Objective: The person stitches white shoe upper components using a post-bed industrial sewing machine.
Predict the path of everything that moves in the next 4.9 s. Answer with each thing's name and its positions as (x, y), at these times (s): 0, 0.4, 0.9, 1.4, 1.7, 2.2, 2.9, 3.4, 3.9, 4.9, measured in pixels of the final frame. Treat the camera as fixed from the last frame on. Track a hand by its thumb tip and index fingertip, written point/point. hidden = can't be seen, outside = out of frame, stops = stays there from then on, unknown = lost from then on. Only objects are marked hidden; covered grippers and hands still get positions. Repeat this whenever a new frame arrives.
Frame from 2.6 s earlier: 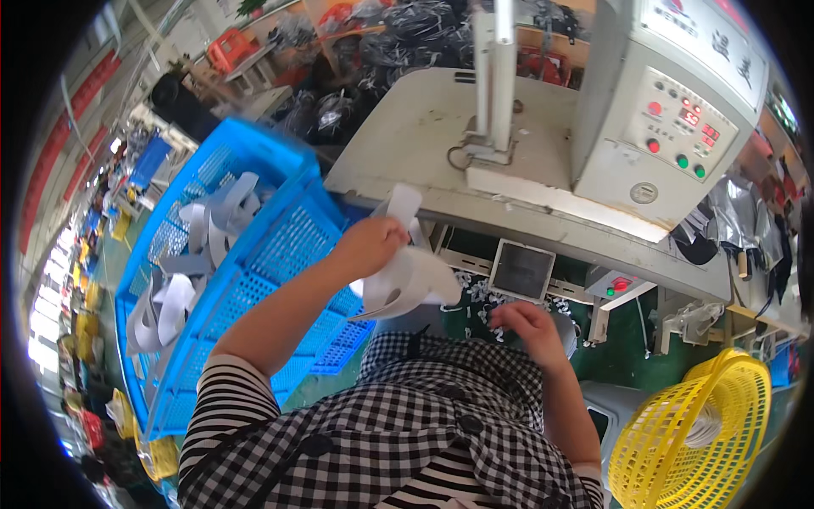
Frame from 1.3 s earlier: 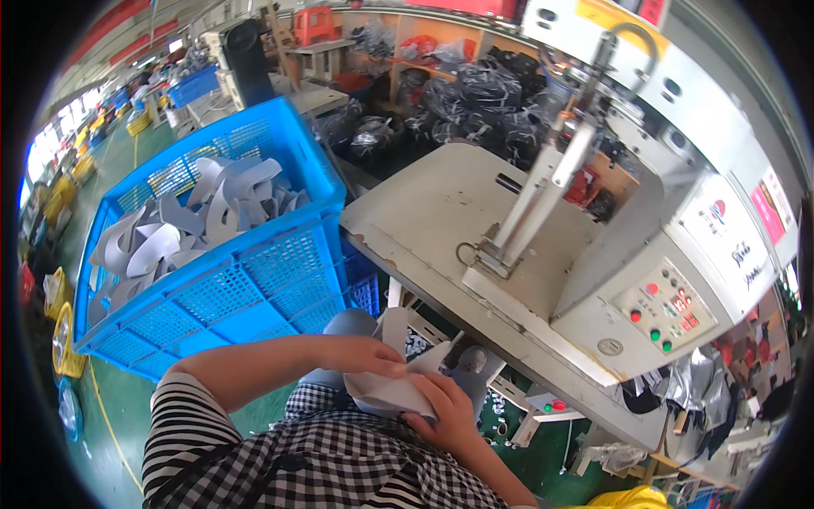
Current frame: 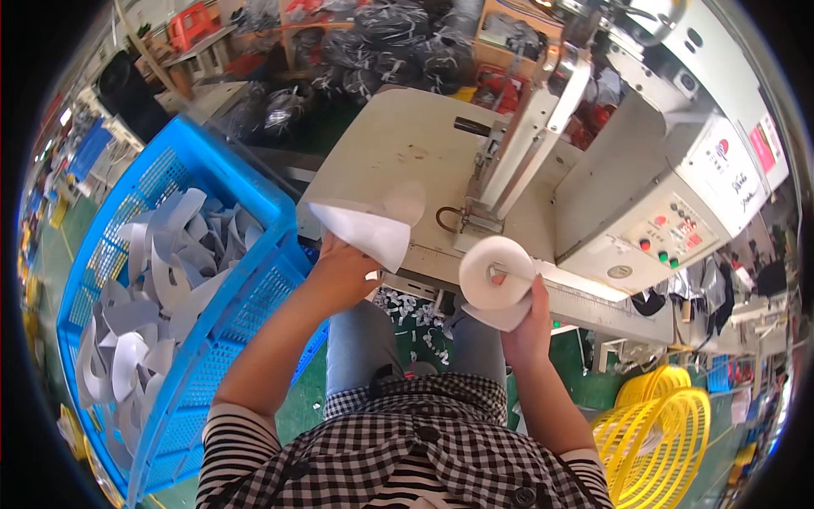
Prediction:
white shoe upper: (496, 282) (484, 276) (486, 295) (452, 330) (454, 307) (443, 335) (477, 307) (511, 286) (544, 113) (534, 127)
white shoe upper: (401, 204) (408, 195) (417, 182) stops
white shoe upper: (366, 232) (362, 218) (358, 201) stops
left hand: (372, 289)/(381, 260) (396, 265)/(381, 243) (383, 287)/(380, 259) (455, 349)/(459, 311) (459, 338)/(470, 306) (444, 315)/(450, 311) (382, 332)/(402, 312) (509, 257)/(502, 258) (539, 52)/(534, 55) (516, 48)/(534, 69)
right hand: (542, 278)/(514, 265) (522, 281)/(503, 262) (521, 291)/(497, 280) (487, 316)/(474, 292) (477, 330)/(479, 295) (485, 317)/(476, 307) (580, 278)/(562, 271) (558, 273)/(542, 251) (603, 96)/(601, 96) (595, 95)/(577, 97)

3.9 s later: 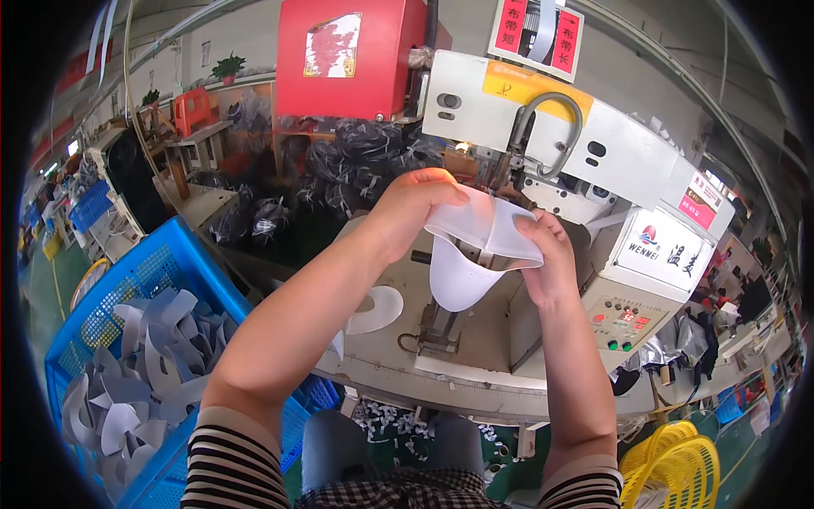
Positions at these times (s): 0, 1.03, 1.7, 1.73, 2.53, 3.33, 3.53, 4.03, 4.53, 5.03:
white shoe upper: (473, 248) (472, 255) (475, 263) (474, 264) (450, 330) (431, 356) stops
white shoe upper: (375, 309) (375, 309) (375, 309) (375, 309) (375, 309) (296, 297) (324, 365) (506, 392) (485, 336) (479, 247)
white shoe upper: (326, 327) (326, 327) (326, 327) (326, 327) (326, 327) (329, 331) (288, 344) (286, 380) (404, 388) (402, 264)
left hand: (463, 196)/(460, 198) (451, 188)/(468, 204) (448, 198)/(453, 216) (449, 201)/(454, 219) (425, 276)/(420, 284) (333, 337)/(330, 319) (270, 311)/(290, 308) (253, 325)/(262, 324) (461, 333)/(469, 312) (453, 201)/(448, 198)
right hand: (525, 220)/(525, 220) (526, 214)/(511, 219) (522, 228)/(507, 230) (522, 230)/(506, 232) (492, 292)/(481, 300) (346, 365)/(343, 333) (342, 388)/(339, 361) (584, 380)/(568, 365) (494, 317)/(481, 299) (521, 224)/(514, 224)

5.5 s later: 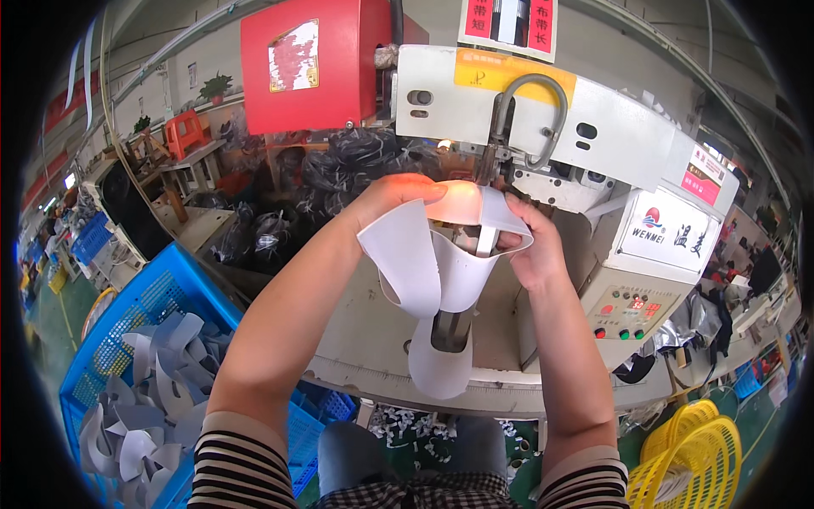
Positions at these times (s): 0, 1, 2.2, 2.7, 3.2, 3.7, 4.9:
white shoe upper: (473, 244) (470, 267) (434, 365) stops
white shoe upper: (404, 258) (406, 306) (383, 370) (458, 289) (475, 244) (471, 256) (462, 284)
left hand: (438, 190)/(440, 196) (436, 228)/(444, 239) (389, 308)/(382, 323) (432, 221)/(436, 232) (449, 186)/(454, 185) (429, 199)/(453, 212) (430, 227)/(446, 244)
right hand: (514, 201)/(504, 202) (520, 230)/(503, 238) (471, 344)/(480, 335) (519, 253)/(512, 253) (522, 207)/(513, 203) (515, 217)/(506, 220) (508, 244)/(492, 253)

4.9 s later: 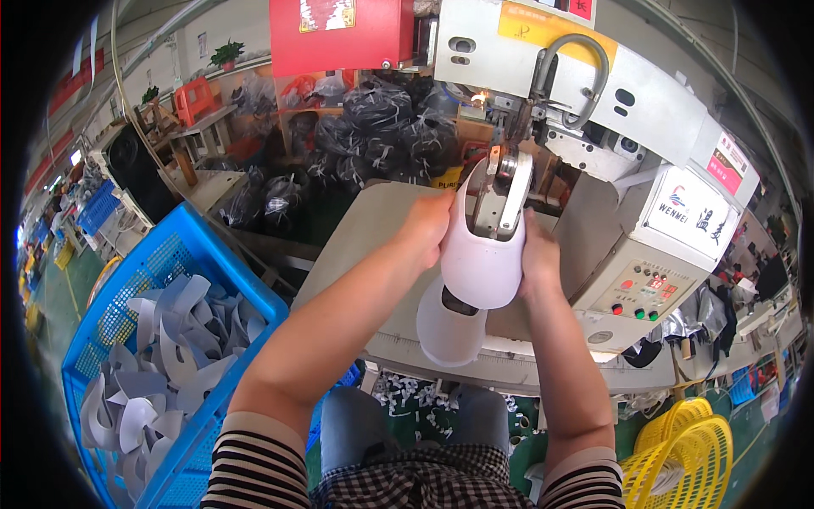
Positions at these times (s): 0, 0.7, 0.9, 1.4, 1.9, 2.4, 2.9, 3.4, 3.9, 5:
white shoe upper: (483, 248) (449, 320) stops
white shoe upper: hidden hidden hidden (149, 384) (122, 360) (163, 380) (186, 282) (222, 237) (331, 135) (574, 406)
bunch of white shoe uppers: hidden hidden hidden hidden hidden (175, 414) (130, 382) (131, 351) (162, 299) (291, 295)
left hand: (454, 189)/(469, 206) (426, 308)/(416, 293) (406, 394)/(403, 364) (147, 405)/(136, 366) (127, 376)/(121, 334) (106, 394)/(96, 378) (74, 406)/(64, 392) (119, 374)/(91, 355) (248, 280)/(210, 215) (316, 325)/(321, 262)
right hand: (531, 211)/(513, 220) (493, 309)/(501, 296) (499, 337)/(506, 316) (444, 370)/(446, 359) (296, 367)/(281, 355) (185, 373)/(183, 350) (188, 238)/(197, 208) (216, 167)/(251, 113) (366, 146)/(392, 68) (647, 387)/(641, 353)

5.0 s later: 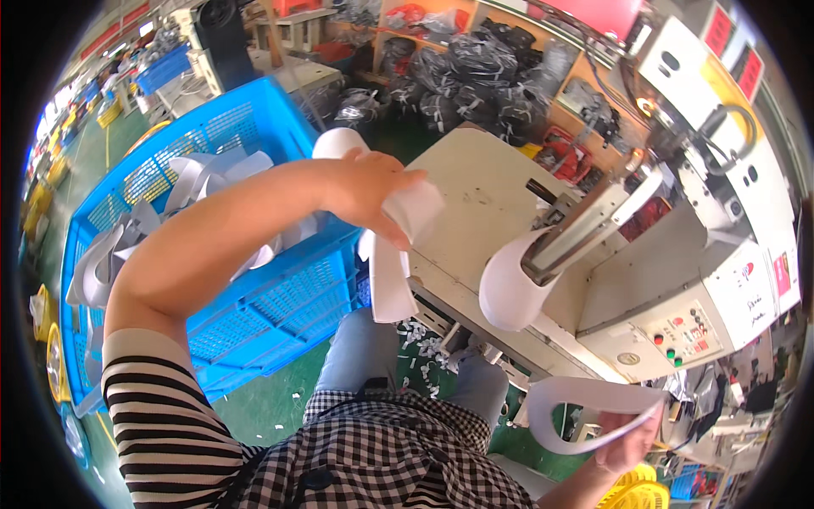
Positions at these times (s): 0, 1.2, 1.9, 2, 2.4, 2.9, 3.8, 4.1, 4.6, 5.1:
white shoe upper: (588, 412) (633, 201) (622, 211) (619, 210) (612, 215) (590, 239) (549, 283) stops
white shoe upper: (390, 280) (396, 303) (396, 303) (396, 303) (396, 303) (396, 303) (396, 303) (374, 284) (494, 336) (561, 282)
bunch of white shoe uppers: (382, 197) (362, 167) (362, 167) (362, 167) (362, 167) (362, 167) (362, 167) (336, 174) (349, 181) (343, 184)
left hand: (391, 238)/(419, 176) (620, 142)/(621, 148) (605, 141)/(605, 165) (604, 144)/(604, 165) (600, 148)/(605, 171) (585, 163)/(588, 186) (451, 236)/(455, 213) (418, 217)/(427, 185) (430, 223)/(438, 190) (540, 365)/(540, 336)
right hand: (657, 422)/(661, 390) (661, 195)/(650, 187) (654, 208)/(640, 210) (651, 208)/(638, 211) (644, 210)/(635, 212) (627, 215)/(604, 212) (438, 319)/(453, 293) (389, 333)/(397, 305) (493, 400)/(488, 375) (545, 361)/(532, 331)

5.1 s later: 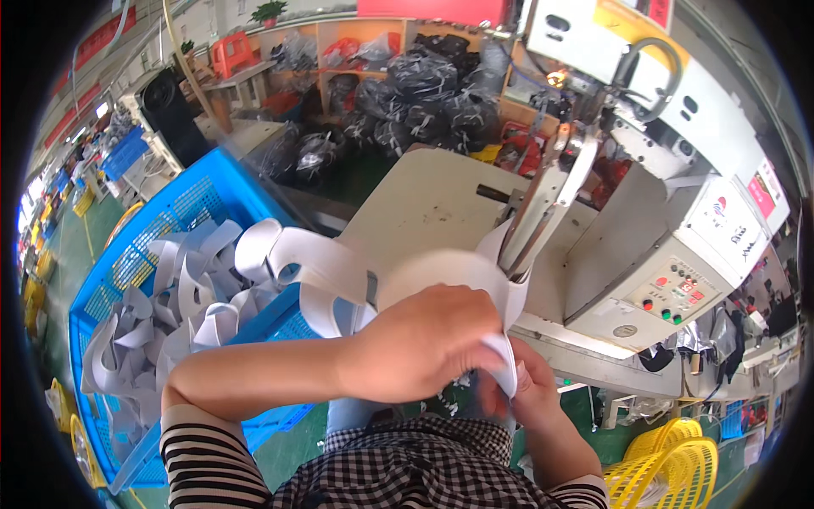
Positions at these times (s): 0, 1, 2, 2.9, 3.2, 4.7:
white shoe upper: (464, 293) (565, 184) (557, 195) (502, 276) (493, 296) (501, 276)
left hand: (499, 368)/(493, 341) (555, 125)/(554, 126) (534, 131)/(538, 154) (493, 201)/(487, 217) (491, 221)/(480, 230) (499, 385)/(509, 365)
right hand: (516, 361)/(499, 335) (605, 160)/(595, 160) (599, 172)/(587, 186) (556, 234)/(539, 242) (541, 253)/(538, 262) (513, 360)/(496, 343)

